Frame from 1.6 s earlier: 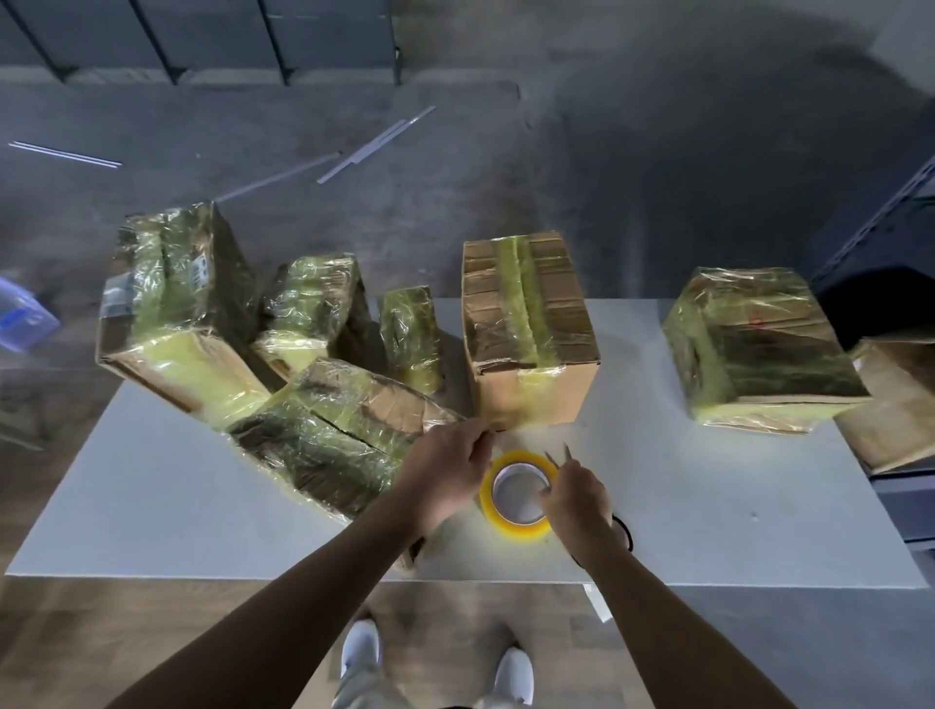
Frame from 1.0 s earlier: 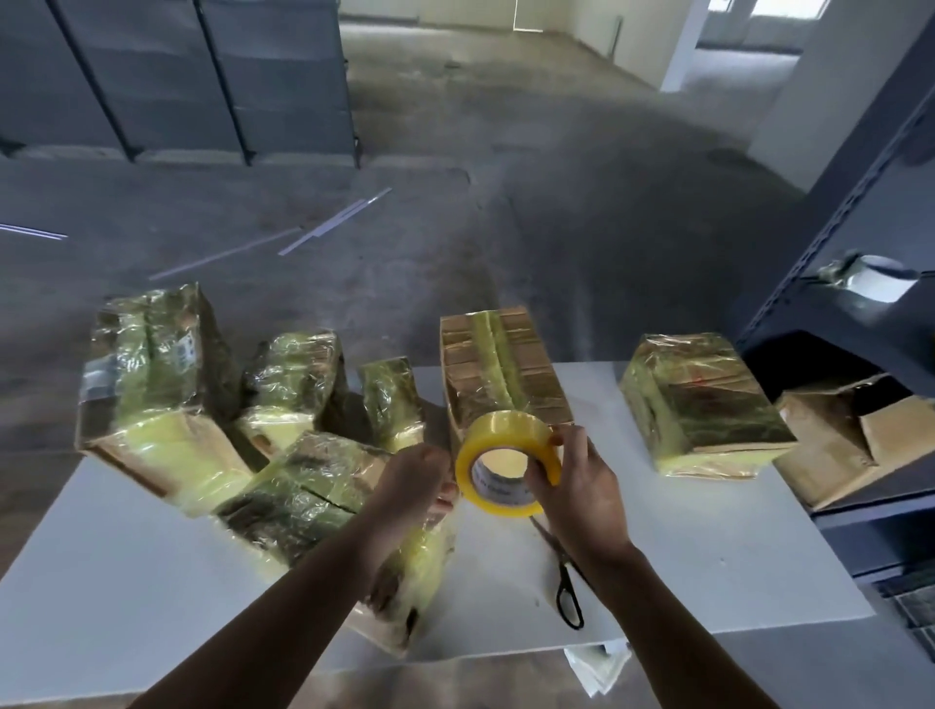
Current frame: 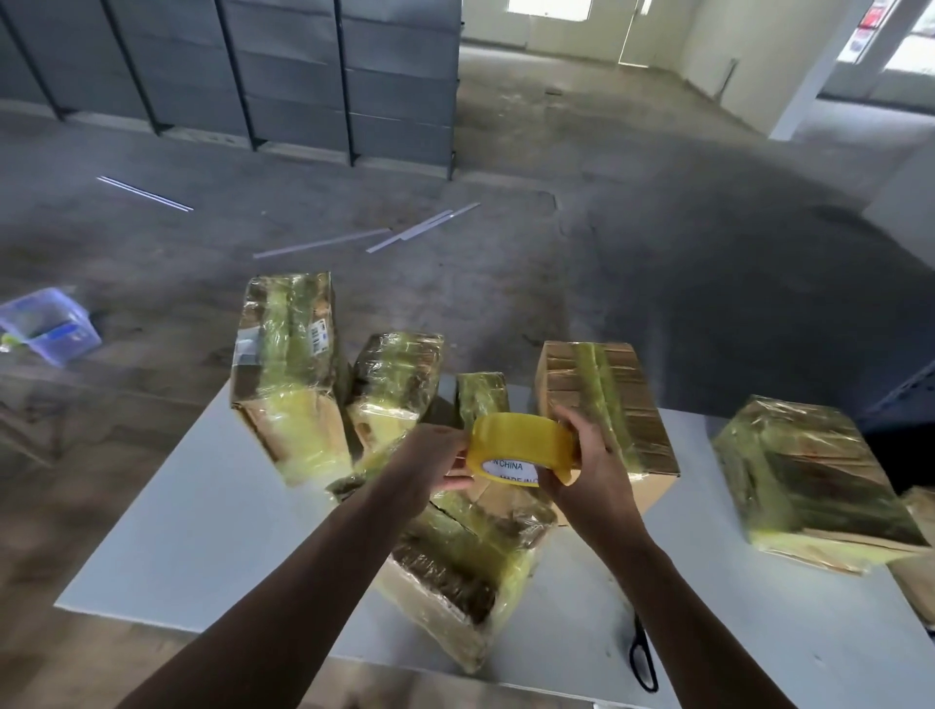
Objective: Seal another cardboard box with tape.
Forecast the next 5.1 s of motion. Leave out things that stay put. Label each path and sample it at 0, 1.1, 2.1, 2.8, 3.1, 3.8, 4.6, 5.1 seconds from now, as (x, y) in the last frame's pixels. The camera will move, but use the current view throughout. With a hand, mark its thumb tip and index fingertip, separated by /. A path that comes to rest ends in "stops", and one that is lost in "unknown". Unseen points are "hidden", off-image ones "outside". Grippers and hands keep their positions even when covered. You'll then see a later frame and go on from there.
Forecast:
yellow packing tape roll: (522, 449) (483, 450) (488, 451) (490, 413) (484, 410) (493, 434) (502, 445) (505, 445)
left hand: (468, 447)/(476, 450) (461, 445)/(487, 422) (475, 431)/(494, 428) (464, 378)/(478, 386) (478, 384)/(482, 393) (487, 434)/(493, 410) (489, 451)/(504, 424) (496, 454)/(508, 426)
right hand: (531, 465)/(555, 406) (493, 450)/(495, 417) (510, 438)/(497, 410) (497, 423)/(514, 409) (507, 388)/(493, 389) (503, 382)/(508, 416) (498, 386)/(510, 431) (505, 382)/(514, 428)

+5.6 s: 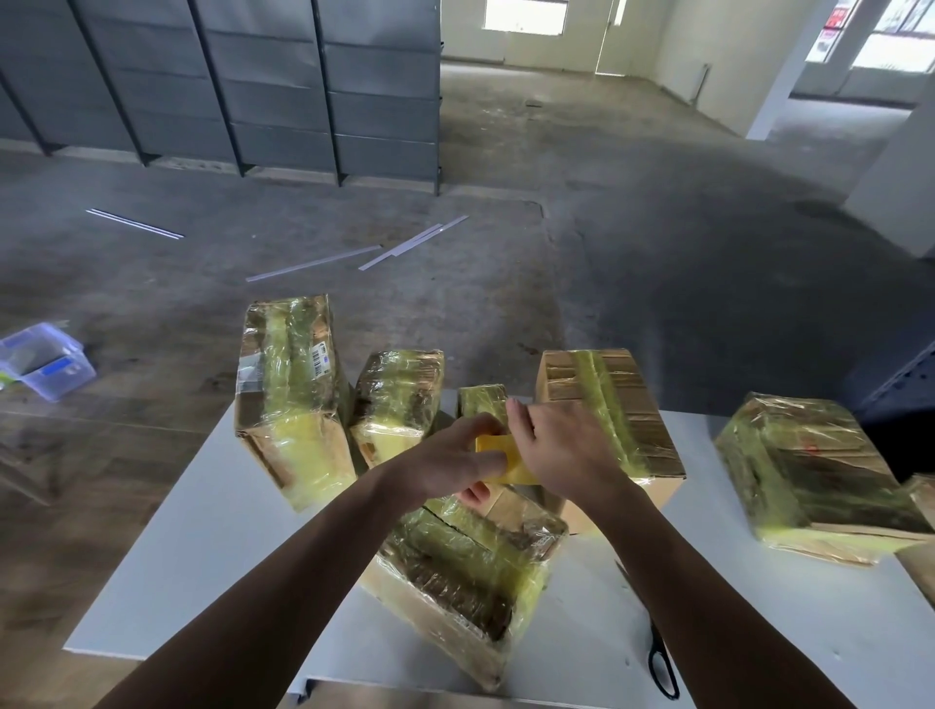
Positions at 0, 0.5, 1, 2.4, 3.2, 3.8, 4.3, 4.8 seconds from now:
yellow packing tape roll: (511, 458) (511, 458) (513, 460) (515, 449) (497, 432) (491, 449) (505, 471) (475, 473)
left hand: (501, 461)/(512, 437) (510, 465)/(515, 438) (509, 472)/(513, 441) (538, 463)/(520, 434) (469, 412)/(465, 403) (462, 385)/(487, 395) (409, 527)/(374, 502) (420, 466)/(431, 473)
right hand: (504, 398)/(518, 440) (508, 395)/(517, 433) (505, 397)/(523, 442) (520, 385)/(532, 436) (503, 416)/(489, 420) (496, 450)/(491, 425) (513, 470)/(514, 461) (489, 487)/(499, 459)

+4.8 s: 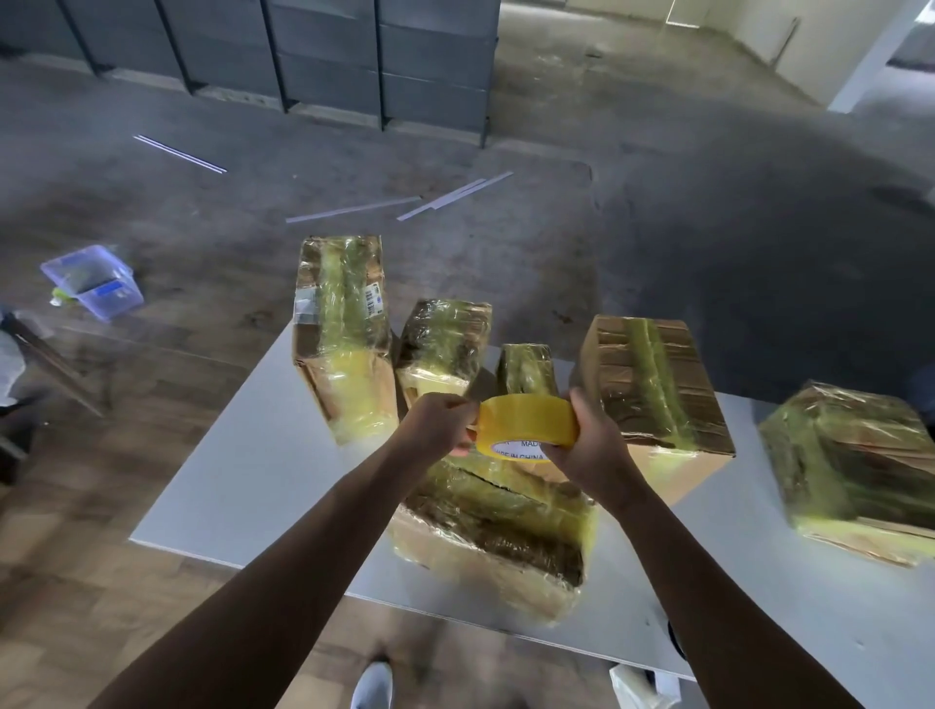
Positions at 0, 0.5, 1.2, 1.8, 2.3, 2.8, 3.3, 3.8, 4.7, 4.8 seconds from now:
yellow packing tape roll: (526, 425) (525, 425) (528, 415) (534, 415) (536, 412) (540, 413) (538, 403) (535, 395) (544, 393) (542, 392)
left hand: (471, 413)/(482, 420) (475, 414)/(478, 409) (474, 390)/(472, 387) (497, 406)/(487, 388) (487, 402)/(476, 386) (499, 395)/(495, 400) (491, 388)/(490, 385) (484, 368)/(487, 369) (492, 378)/(496, 373) (490, 375)/(492, 370)
right hand: (538, 441)/(551, 414) (536, 434)/(546, 409) (536, 427)/(555, 396) (541, 425)/(559, 394) (541, 423)/(563, 388) (547, 423)/(567, 389) (549, 420)/(570, 382) (550, 417)/(570, 373) (557, 413)/(579, 368) (558, 414)/(577, 370)

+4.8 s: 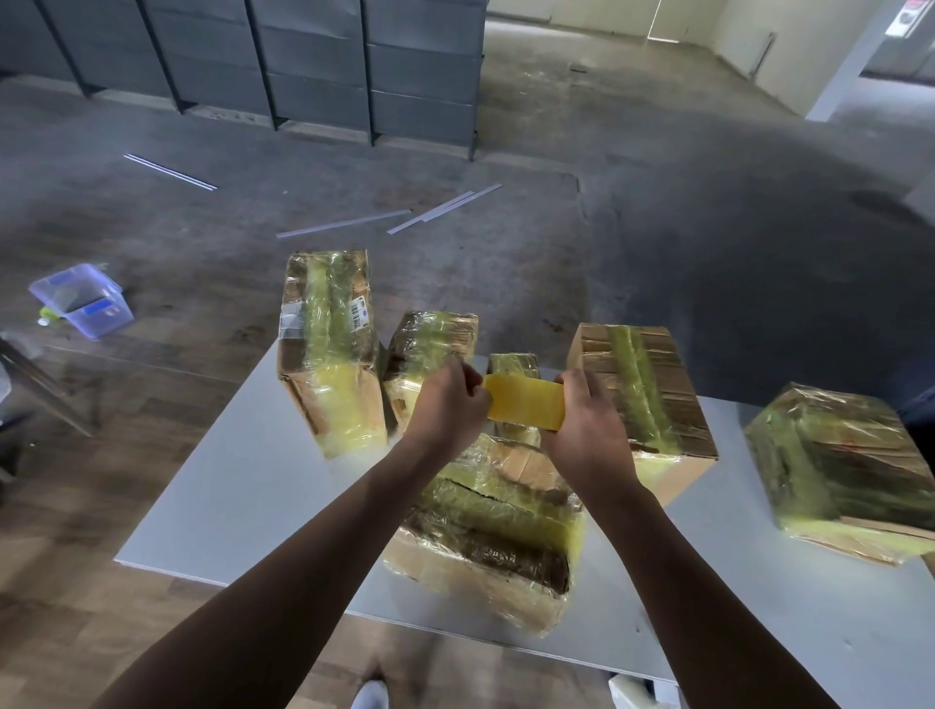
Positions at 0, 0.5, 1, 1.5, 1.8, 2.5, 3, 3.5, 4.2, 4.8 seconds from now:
yellow packing tape roll: (524, 401) (524, 402) (514, 407) (518, 414) (517, 434) (508, 465) (500, 474) (500, 475) (497, 482) (488, 484)
left hand: (472, 385)/(474, 380) (484, 396)/(479, 384) (472, 393)/(472, 382) (480, 401)/(481, 399) (469, 421)/(466, 417) (419, 417)/(414, 422) (408, 419)/(396, 420) (375, 426)/(370, 433) (377, 446)/(371, 452) (387, 471)/(383, 477)
right hand: (540, 422)/(558, 379) (544, 416)/(557, 378) (535, 447)/(547, 404) (527, 432)/(549, 394) (524, 445)/(539, 421) (496, 473)/(485, 417) (492, 479)/(483, 432) (483, 471)/(457, 435) (458, 455)/(432, 433) (443, 456)/(419, 435)

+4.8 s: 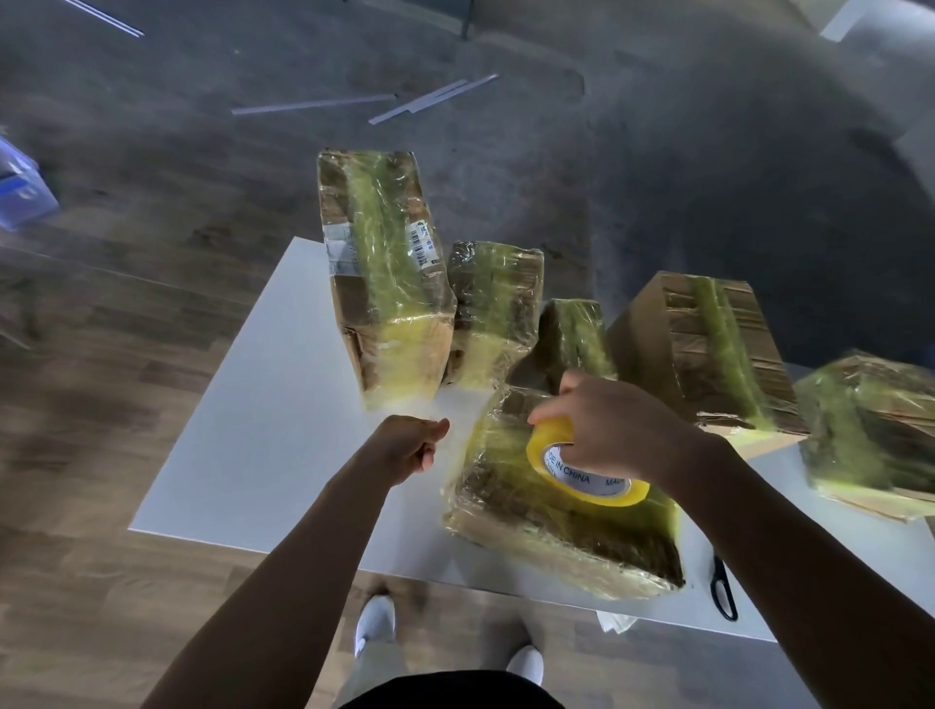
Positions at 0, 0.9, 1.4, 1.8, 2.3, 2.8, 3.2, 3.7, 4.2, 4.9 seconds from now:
yellow packing tape roll: (587, 460) (579, 455) (592, 458) (661, 477) (672, 484) (708, 503) (714, 499) (780, 545) (754, 554) (743, 554)
crumpled tape-covered cardboard box: (561, 496) (561, 496) (567, 502) (568, 500) (561, 495) (570, 501) (575, 504) (581, 501) (577, 498) (569, 493)
left hand: (447, 431)/(443, 437) (464, 412)/(465, 433) (501, 428)/(482, 423) (524, 407)/(472, 433) (524, 412)/(475, 421) (569, 450)/(560, 451) (614, 584)/(597, 447) (591, 568)/(609, 451) (596, 556)/(609, 463) (658, 584)/(687, 491)
right hand: (555, 436)/(518, 407) (538, 433)/(528, 375) (585, 484)/(609, 399) (667, 478)/(639, 416) (680, 503)/(678, 425) (708, 502)/(703, 435) (711, 510)/(735, 445) (766, 540)/(731, 485) (744, 540)/(709, 492) (741, 554)/(708, 507)

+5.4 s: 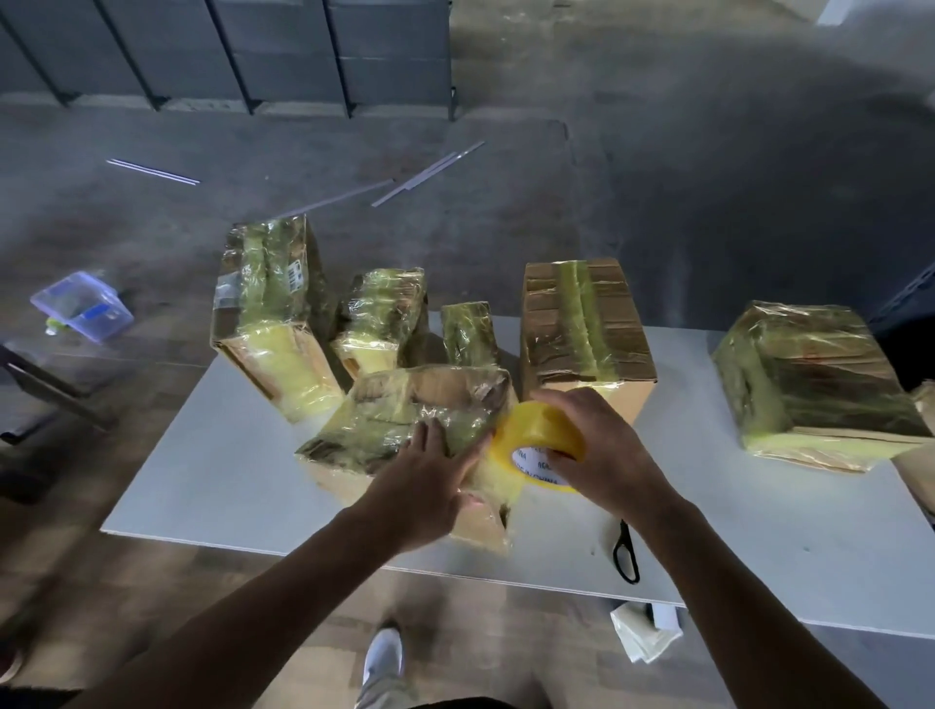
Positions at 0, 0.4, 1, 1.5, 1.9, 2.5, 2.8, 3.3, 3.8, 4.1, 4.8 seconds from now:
yellow packing tape roll: (539, 446) (470, 365) (517, 397) (467, 389) (481, 395) (466, 438) (466, 438) (448, 388) (409, 387) (459, 434) (431, 434)
crumpled tape-covered cardboard box: (416, 450) (390, 429) (396, 418) (375, 425) (367, 426) (365, 423) (363, 423) (411, 440) (396, 439) (400, 456) (392, 467)
left hand: (476, 489)/(492, 419) (420, 442)/(409, 367) (371, 435)/(361, 372) (385, 487)/(384, 345) (380, 475)/(373, 345) (373, 455)/(385, 359) (395, 472)/(426, 371) (401, 467)/(379, 371) (361, 473)/(358, 370) (344, 489)/(342, 400) (341, 526)/(354, 407)
right hand: (537, 452)/(529, 389) (492, 372)/(487, 305) (531, 388)/(505, 341) (481, 387)/(451, 340) (487, 399)/(460, 359) (468, 429)/(433, 393) (473, 433)/(434, 395) (459, 384)/(434, 338) (431, 405)/(402, 337) (466, 432)/(424, 381) (453, 437)/(425, 390)

